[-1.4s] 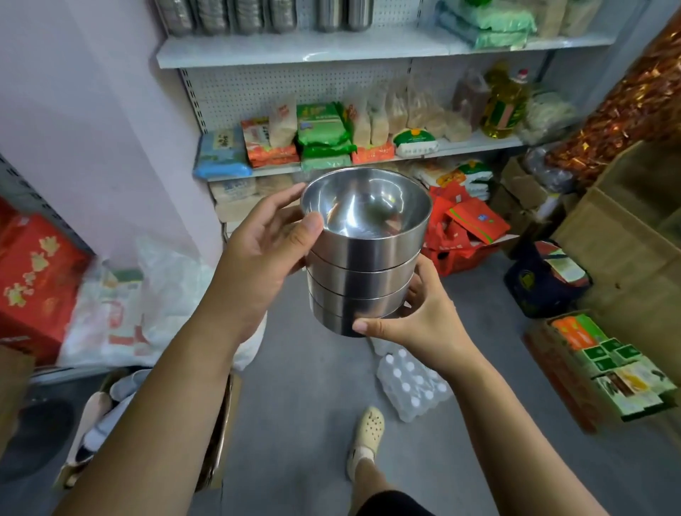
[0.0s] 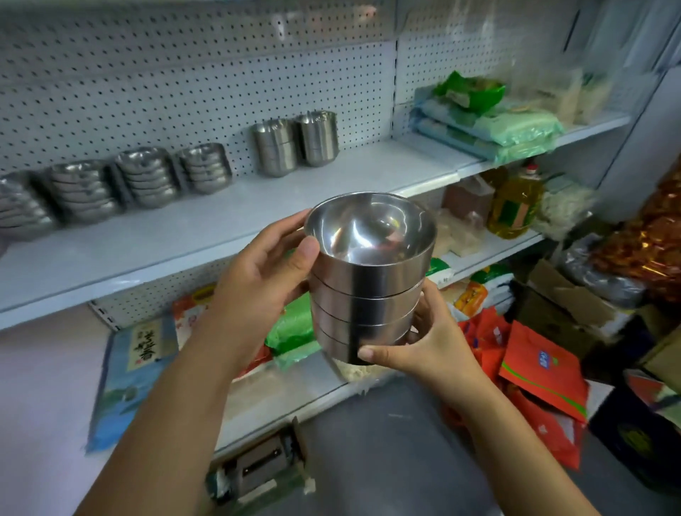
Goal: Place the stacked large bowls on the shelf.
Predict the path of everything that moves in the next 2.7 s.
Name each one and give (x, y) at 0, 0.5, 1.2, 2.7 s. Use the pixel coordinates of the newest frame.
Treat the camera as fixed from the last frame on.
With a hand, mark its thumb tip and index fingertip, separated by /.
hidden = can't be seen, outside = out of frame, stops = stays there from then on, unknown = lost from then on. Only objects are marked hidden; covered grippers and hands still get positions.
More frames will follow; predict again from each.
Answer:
stack of large steel bowls: (367, 279) (380, 185) (390, 136) (360, 120)
left hand: (319, 242)/(314, 215) (346, 159)/(346, 146) (369, 118)/(366, 109) (337, 168)/(326, 177)
right hand: (366, 362)/(393, 281) (378, 240)/(399, 194) (391, 173)/(402, 143) (357, 144)/(371, 121)

